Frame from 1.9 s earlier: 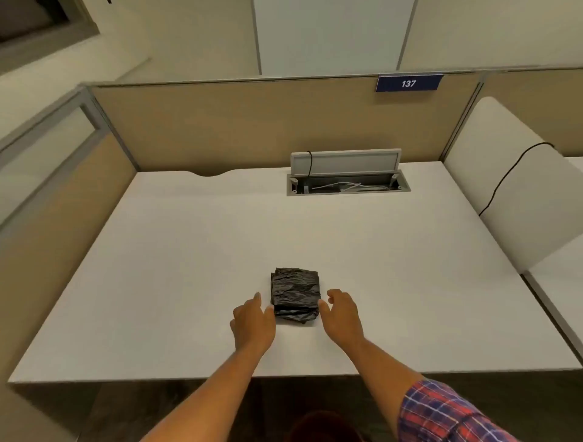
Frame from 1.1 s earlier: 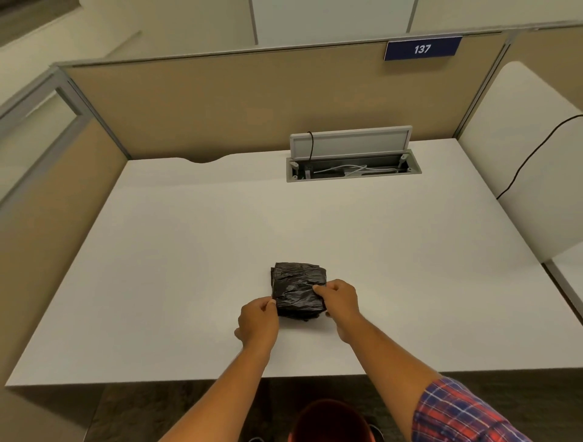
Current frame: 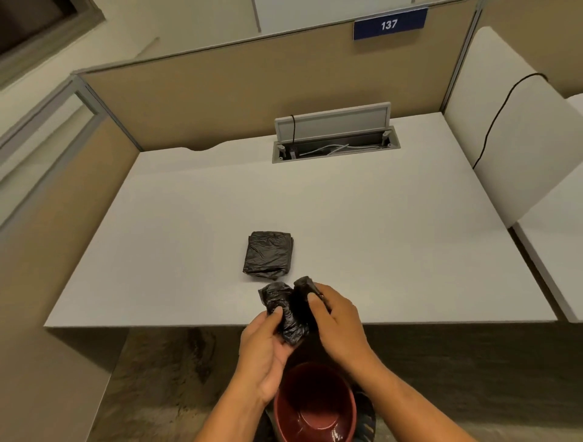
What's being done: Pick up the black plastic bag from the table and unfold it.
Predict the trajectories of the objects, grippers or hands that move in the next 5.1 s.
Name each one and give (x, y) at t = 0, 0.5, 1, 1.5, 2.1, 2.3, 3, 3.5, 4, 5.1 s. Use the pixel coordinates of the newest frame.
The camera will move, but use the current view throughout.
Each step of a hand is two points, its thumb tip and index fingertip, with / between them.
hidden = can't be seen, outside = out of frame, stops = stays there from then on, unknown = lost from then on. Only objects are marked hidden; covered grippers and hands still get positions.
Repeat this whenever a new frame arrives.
black plastic bag: (291, 306) (285, 345) (208, 434) outside outside outside (282, 437) outside outside outside
left hand: (281, 313)/(290, 306) (226, 349)/(242, 337) (187, 434)/(205, 416) outside/(199, 438) outside outside (214, 434)/(224, 430) (237, 432)/(248, 420) (239, 432)/(241, 431) (260, 410)/(258, 419)
right hand: (313, 294)/(302, 288) (357, 330)/(341, 323) (226, 441)/(252, 401) outside/(185, 426) outside (266, 438)/outside (350, 407)/(330, 408) (332, 414)/(306, 419) (308, 424)/(288, 433) outside/(287, 398)

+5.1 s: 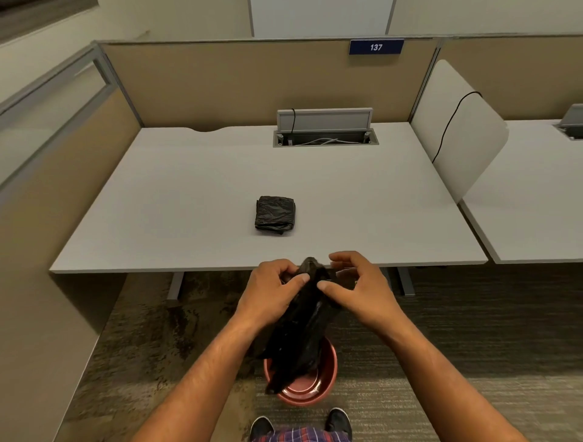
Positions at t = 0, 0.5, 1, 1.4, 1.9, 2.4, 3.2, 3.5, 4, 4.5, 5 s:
black plastic bag: (302, 324) (307, 323) (313, 324) (324, 344) (323, 353) (320, 354) (314, 345) (317, 356) (318, 344) (331, 354) (323, 349)
left hand: (306, 273)/(304, 280) (285, 275)/(283, 277) (277, 278)/(276, 280) (300, 321)/(283, 275) (276, 296)/(286, 282) (318, 317)/(301, 274) (252, 285)/(251, 268) (320, 297)/(311, 262) (264, 285)/(274, 267) (292, 297)/(301, 279) (251, 325)/(263, 312)
right hand: (320, 283)/(327, 259) (338, 294)/(337, 292) (339, 300)/(327, 288) (338, 298)/(321, 288) (360, 289)/(346, 283) (347, 287)/(333, 280) (380, 279)/(369, 273) (347, 279)/(337, 275) (384, 280)/(371, 273) (360, 278)/(349, 269) (377, 314)/(367, 303)

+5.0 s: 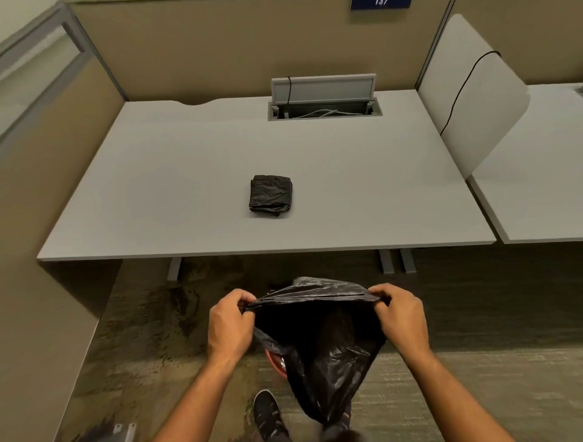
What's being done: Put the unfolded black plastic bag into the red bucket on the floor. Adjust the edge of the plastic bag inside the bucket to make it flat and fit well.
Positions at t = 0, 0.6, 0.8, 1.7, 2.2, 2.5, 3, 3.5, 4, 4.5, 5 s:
black plastic bag: (321, 339) (306, 354) (303, 354) (298, 329) (300, 331) (298, 331) (300, 335) (302, 345) (302, 347) (303, 345) (297, 346)
left hand: (245, 316)/(257, 303) (261, 353)/(266, 343) (267, 350)/(272, 344) (263, 310)/(265, 313) (263, 328)/(265, 334) (266, 341)/(264, 341) (263, 352)/(265, 348) (289, 376)/(281, 376) (288, 390)/(285, 386) (269, 380)/(267, 375) (261, 359)/(262, 354)
right hand: (378, 302)/(368, 290) (350, 343)/(343, 333) (341, 342)/(342, 338) (323, 298)/(323, 306) (330, 320)/(331, 326) (337, 338)/(338, 336) (342, 334)/(335, 334) (338, 361)/(339, 354) (335, 374)/(333, 365) (346, 361)/(344, 359) (278, 326)/(271, 323)

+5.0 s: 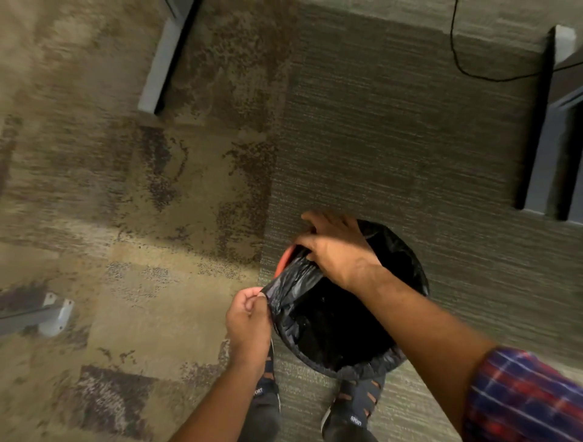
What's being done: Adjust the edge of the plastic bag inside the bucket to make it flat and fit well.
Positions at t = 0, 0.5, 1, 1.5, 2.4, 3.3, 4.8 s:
black plastic bag: (342, 305) (343, 305) (353, 309) (358, 314) (359, 307) (356, 307) (170, 262)
red bucket: (349, 301) (349, 301) (349, 301) (354, 312) (357, 305) (360, 310) (141, 267)
left hand: (261, 300)/(265, 292) (263, 273)/(267, 268) (278, 268)/(281, 265) (283, 282)/(282, 269) (284, 268)/(286, 261) (282, 293)/(274, 283) (114, 306)/(104, 296)
right hand: (312, 254)/(298, 243) (312, 224)/(313, 223) (327, 233)/(334, 236) (361, 240)/(362, 243) (329, 308)/(340, 291) (391, 301)/(392, 290) (225, 218)/(238, 217)

